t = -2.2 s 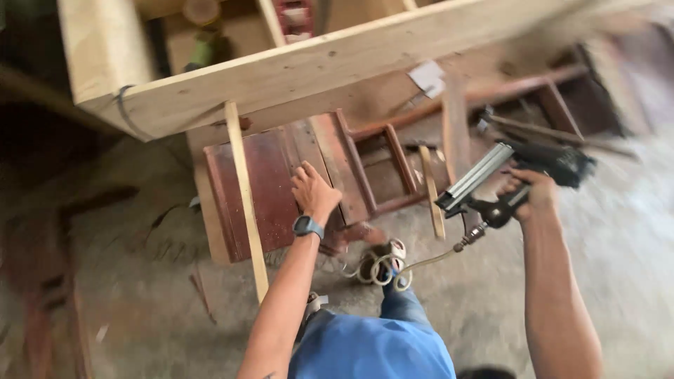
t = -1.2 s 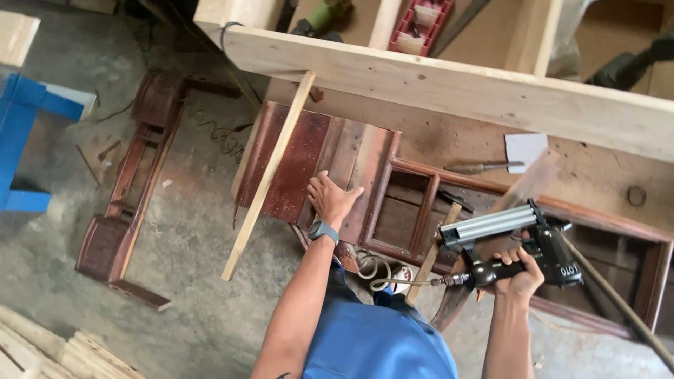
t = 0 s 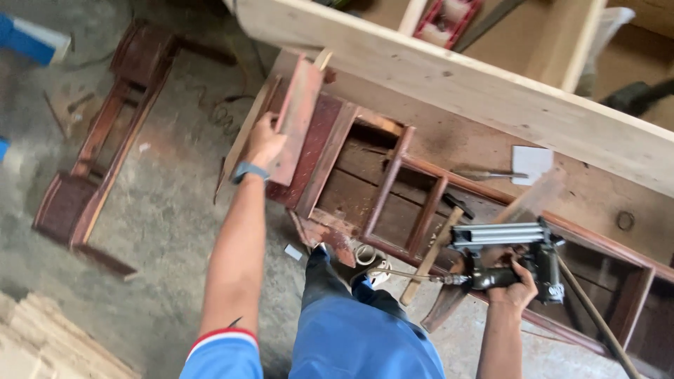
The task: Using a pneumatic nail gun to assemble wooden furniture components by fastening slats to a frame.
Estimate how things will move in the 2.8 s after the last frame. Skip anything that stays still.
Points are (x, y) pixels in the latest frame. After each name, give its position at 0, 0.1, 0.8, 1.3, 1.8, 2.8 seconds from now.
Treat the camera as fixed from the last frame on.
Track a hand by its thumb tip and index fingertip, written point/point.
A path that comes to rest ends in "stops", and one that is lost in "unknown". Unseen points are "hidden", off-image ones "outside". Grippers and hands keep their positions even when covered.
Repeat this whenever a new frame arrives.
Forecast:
black and silver pneumatic nail gun: (511, 256) (508, 257) (488, 214) (402, 208) (455, 191) (462, 196)
coiled air hose: (375, 268) (375, 268) (373, 266) (294, 283) (341, 262) (358, 268)
left hand: (283, 139)/(278, 118) (285, 138)/(278, 120) (384, 265)/(390, 248) (293, 297)/(287, 301) (340, 265)/(348, 267) (343, 250)/(340, 238)
right hand: (513, 260)/(518, 254) (513, 264)/(515, 260) (489, 221)/(497, 225) (406, 214)/(412, 212) (458, 194)/(469, 192) (458, 199)/(461, 201)

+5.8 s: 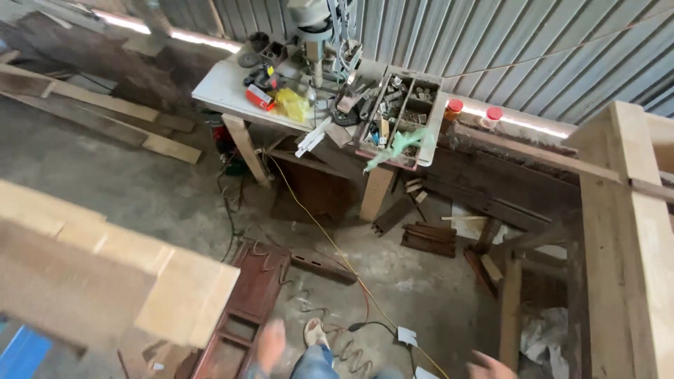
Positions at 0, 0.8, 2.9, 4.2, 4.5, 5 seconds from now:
roll of black tape: hidden hidden (247, 85) (411, 174) (477, 240) outside
left hand: (283, 320)/(285, 325) (349, 136)/(345, 134) (246, 88)/(245, 85) (404, 174)/(409, 172) (457, 232)/(477, 223) outside

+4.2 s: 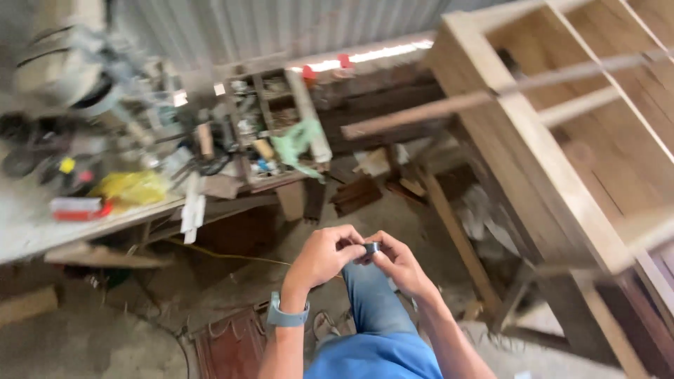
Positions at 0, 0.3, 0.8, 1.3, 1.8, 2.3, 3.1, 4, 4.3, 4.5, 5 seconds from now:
roll of black tape: (370, 249) (475, 285) outside outside outside outside outside outside outside outside outside
left hand: (363, 254)/(365, 247) (454, 288)/(463, 266) outside outside outside outside outside outside outside outside outside
right hand: (375, 253)/(365, 245) (482, 302)/(472, 300) outside outside outside outside outside outside outside (673, 311)/(668, 306) (662, 322)/(657, 313)

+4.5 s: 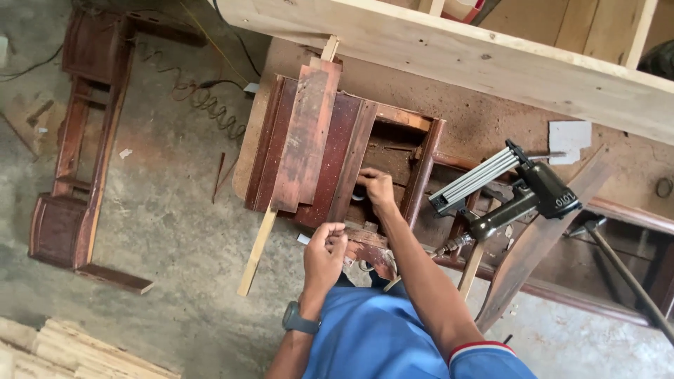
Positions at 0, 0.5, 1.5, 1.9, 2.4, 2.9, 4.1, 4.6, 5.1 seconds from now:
roll of black tape: (359, 191) (368, 205) (394, 246) (409, 274) (424, 246) (391, 186) (468, 176) (470, 195) (475, 196)
strip of black tape: hidden hidden hidden hidden (394, 241) hidden (397, 200) (398, 216) (416, 218)
left hand: (343, 239)/(342, 228) (332, 260)/(336, 254) (354, 241)/(353, 224) (384, 254)/(385, 254) (378, 237)/(381, 237) (371, 196)/(376, 196) (338, 216)/(346, 215) (337, 231)/(343, 230) (367, 233)/(368, 230)
right hand: (353, 177)/(355, 172) (343, 187)/(346, 176) (372, 232)/(371, 220) (392, 270)/(381, 253) (417, 246)/(400, 245) (380, 185)/(385, 182) (479, 171)/(476, 189) (487, 187)/(494, 198) (472, 192)/(476, 191)

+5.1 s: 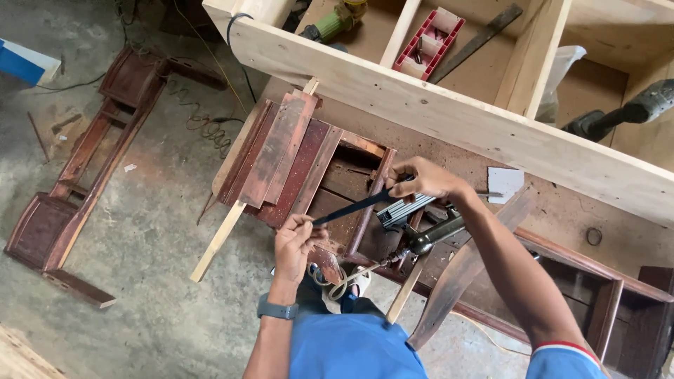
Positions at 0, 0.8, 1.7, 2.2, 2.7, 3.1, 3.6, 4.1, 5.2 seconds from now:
roll of black tape: (394, 193) (385, 190) (352, 210) (351, 196) (368, 196) (430, 149) (420, 151) (411, 153) (411, 153)
strip of black tape: (348, 210) (340, 213) hidden hidden (348, 220) (248, 247) (261, 264) (279, 232) (324, 233)
left hand: (307, 221)/(309, 220) (294, 236)/(300, 234) (356, 231)/(348, 224) (349, 216)/(344, 216) (327, 222)/(330, 220) (241, 242)/(246, 243) (256, 258)/(260, 264) (279, 219)/(283, 224) (326, 219)/(329, 225)
right hand: (390, 188)/(396, 190) (382, 185)/(385, 191) (350, 221)/(348, 225) (346, 207)/(347, 209) (377, 183)/(374, 189) (426, 150)/(422, 148) (413, 149)/(413, 147) (398, 143)/(401, 139) (320, 220)/(324, 223)

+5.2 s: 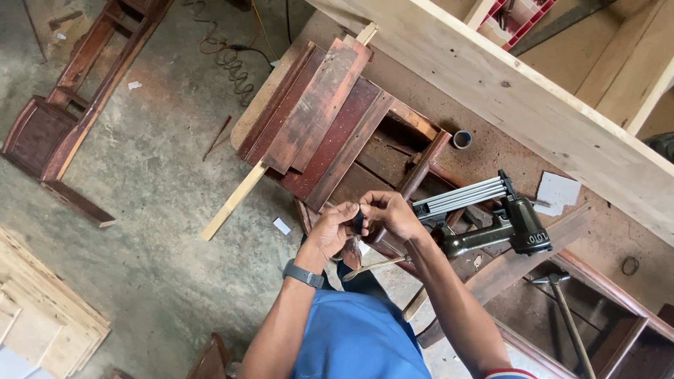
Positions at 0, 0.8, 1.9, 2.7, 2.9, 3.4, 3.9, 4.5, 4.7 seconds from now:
strip of black tape: (357, 221) (362, 169) hidden hidden hidden hidden hidden hidden hidden
left hand: (360, 205)/(361, 210) (353, 185)/(360, 188) (329, 186)/(332, 179) (326, 181)/(328, 178) (326, 182)/(328, 178) (330, 184)/(332, 179) (326, 181)/(332, 183) (329, 205)/(345, 204) (330, 221)/(345, 232)
right hand: (356, 208)/(360, 211) (372, 151)/(370, 153) (355, 146)/(354, 144) (356, 151)/(354, 148) (355, 150)/(354, 147) (371, 139)/(352, 149) (377, 143)/(344, 156) (365, 158)/(345, 168) (356, 165)/(347, 171)

